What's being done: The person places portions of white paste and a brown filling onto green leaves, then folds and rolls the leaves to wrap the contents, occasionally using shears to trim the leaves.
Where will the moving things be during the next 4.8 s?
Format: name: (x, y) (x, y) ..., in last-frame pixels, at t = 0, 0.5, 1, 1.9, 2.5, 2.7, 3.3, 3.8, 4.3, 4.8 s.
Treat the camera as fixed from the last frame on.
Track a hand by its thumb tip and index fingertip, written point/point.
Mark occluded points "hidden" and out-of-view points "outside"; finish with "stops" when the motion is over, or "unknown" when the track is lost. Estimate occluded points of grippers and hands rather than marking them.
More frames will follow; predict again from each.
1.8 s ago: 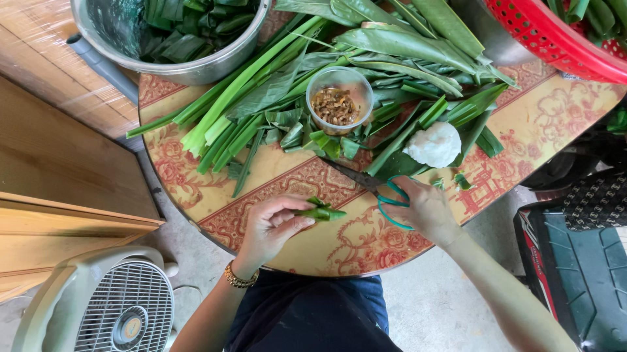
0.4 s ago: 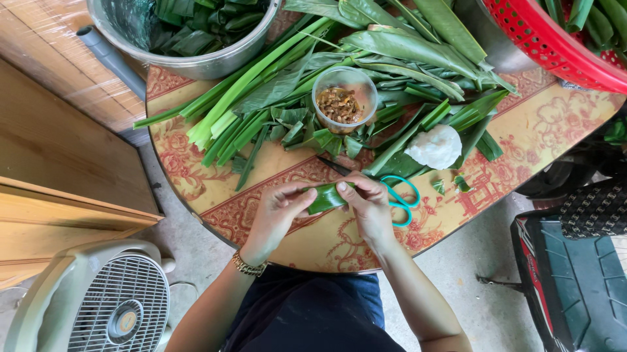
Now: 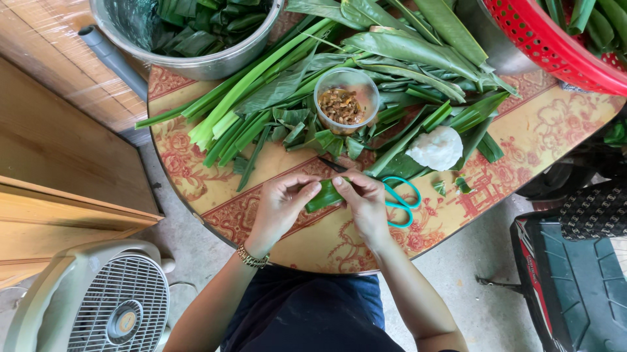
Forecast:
folded green leaf packet: (325, 196) (323, 198) (318, 183) (182, 21) (168, 28) (166, 24) (168, 31) stops
broad green wrapping leaf: (413, 49) (413, 49) (413, 49) (413, 49) (413, 49) (413, 49) (413, 49) (425, 53) (423, 76) (320, 197)
left hand: (319, 189)/(321, 181) (317, 198)/(320, 188) (310, 190)/(306, 178) (179, 20)/(166, 12) (148, 13)/(148, 11) (151, 11)/outside (362, 73)/(367, 64) (405, 53)/(408, 47) (437, 46)/(429, 31) (307, 180)/(311, 159)
right hand: (336, 180)/(330, 182) (333, 182)/(328, 182) (336, 166)/(329, 171) (339, 168)/(329, 173) (338, 173)/(325, 176) (338, 166)/(326, 170) (392, 149)/(389, 145) (396, 144)/(396, 137) (451, 129)/(434, 117) (351, 189)/(356, 173)

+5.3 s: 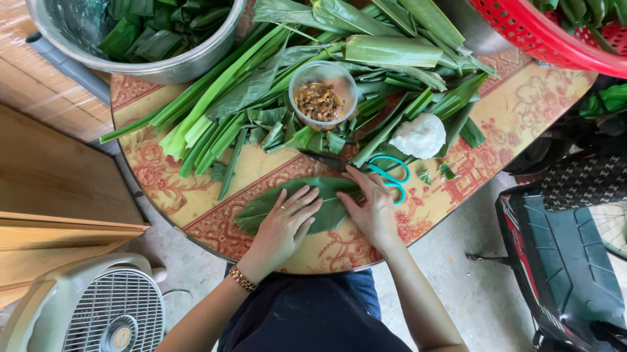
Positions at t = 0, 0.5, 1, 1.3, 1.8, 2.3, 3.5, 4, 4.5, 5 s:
small portion of white paste: hidden hidden hidden hidden (377, 146) (386, 137) (397, 143) (349, 159) (323, 182) (322, 185)
left hand: (312, 220)/(320, 201) (323, 206)/(324, 196) (411, 143)/(389, 129) (400, 136)/(390, 129) (375, 150)/(374, 143) (383, 144)/(384, 132) (403, 145)/(400, 140) (350, 162)/(348, 133) (313, 175)/(320, 177) (316, 193)/(311, 180)
right hand: (340, 195)/(348, 165) (418, 153)/(426, 131) (404, 150)/(412, 127) (404, 149)/(410, 129) (403, 147)/(405, 132) (402, 142)/(406, 130) (396, 138)/(397, 129) (369, 167)/(367, 150) (333, 180)/(329, 172) (326, 178)/(321, 179)

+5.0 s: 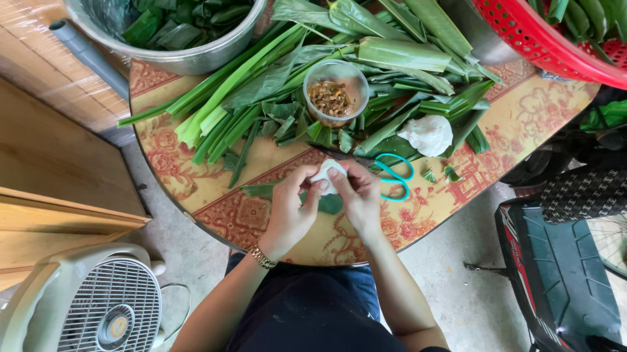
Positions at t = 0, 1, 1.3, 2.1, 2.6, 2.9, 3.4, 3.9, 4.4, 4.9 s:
small portion of white paste: (328, 176) (315, 196) (317, 201) (316, 204) (322, 200) (316, 202) (316, 202) (313, 193) stops
left hand: (322, 184)/(319, 171) (301, 201)/(301, 191) (314, 209)/(310, 205) (301, 224)/(306, 211) (321, 211)/(323, 199) (314, 217)/(312, 194) (310, 215)/(308, 206) (302, 206)/(298, 202) stops
right hand: (333, 170)/(328, 171) (316, 196)/(326, 194) (323, 193)/(324, 193) (348, 229)/(325, 205) (349, 234)/(327, 205) (352, 231)/(325, 206) (325, 216)/(318, 200) (364, 120)/(356, 110) (346, 101)/(341, 98) (343, 92)/(340, 88)

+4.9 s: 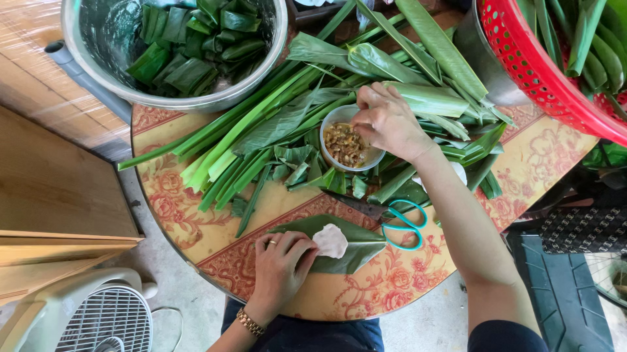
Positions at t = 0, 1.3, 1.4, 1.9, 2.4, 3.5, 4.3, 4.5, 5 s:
pinch of brown filling: hidden (338, 229) (334, 235) (328, 237) (334, 236) stops
right hand: (361, 134)/(359, 131) (345, 234)/(341, 229) (337, 239)/(333, 232) (342, 254)/(334, 234) (344, 268)/(334, 251) (339, 158)/(337, 150) (357, 238)/(351, 227) (344, 252)/(342, 241) (344, 257)/(340, 244)

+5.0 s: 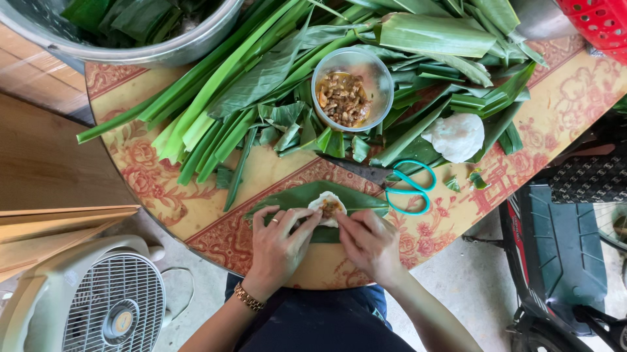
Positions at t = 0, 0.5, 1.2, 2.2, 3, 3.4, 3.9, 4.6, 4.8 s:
left hand: (310, 227)/(319, 212) (308, 226)/(315, 213) (311, 220)/(307, 216) (310, 221)/(304, 220) (313, 213)/(310, 210) (313, 224)/(322, 208) (328, 216)/(322, 213) (325, 231)/(328, 209) (326, 231)/(328, 210)
right hand: (341, 226)/(337, 213) (373, 178)/(370, 164) (353, 98)/(347, 91) (343, 124)/(342, 115) (337, 201)/(337, 193) (336, 219)/(329, 205) (340, 217)/(336, 206) (340, 228)/(339, 215) (340, 225)/(341, 215)

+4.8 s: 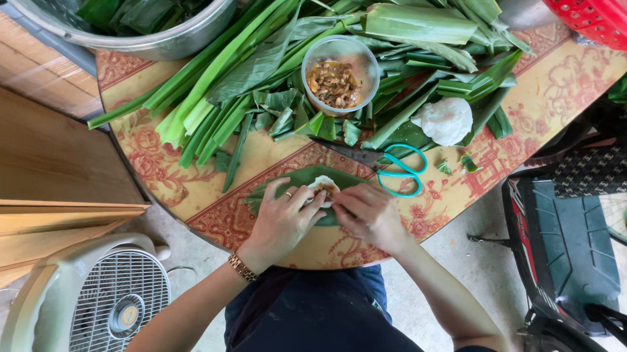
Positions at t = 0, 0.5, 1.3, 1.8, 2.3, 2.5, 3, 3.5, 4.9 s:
left hand: (322, 214)/(323, 193) (317, 204)/(318, 194) (325, 199)/(319, 176) (321, 195)/(315, 188) (324, 204)/(326, 182) (332, 202)/(328, 177) (333, 204)/(324, 194) (323, 190)/(316, 188) (320, 196)/(315, 189)
right hand: (336, 208)/(336, 198) (329, 206)/(327, 191) (342, 215)/(338, 199) (344, 207)/(340, 196) (331, 196)/(331, 189) (330, 192)/(332, 184) (337, 195)/(338, 189) (329, 187)/(335, 180) (348, 186)/(341, 178)

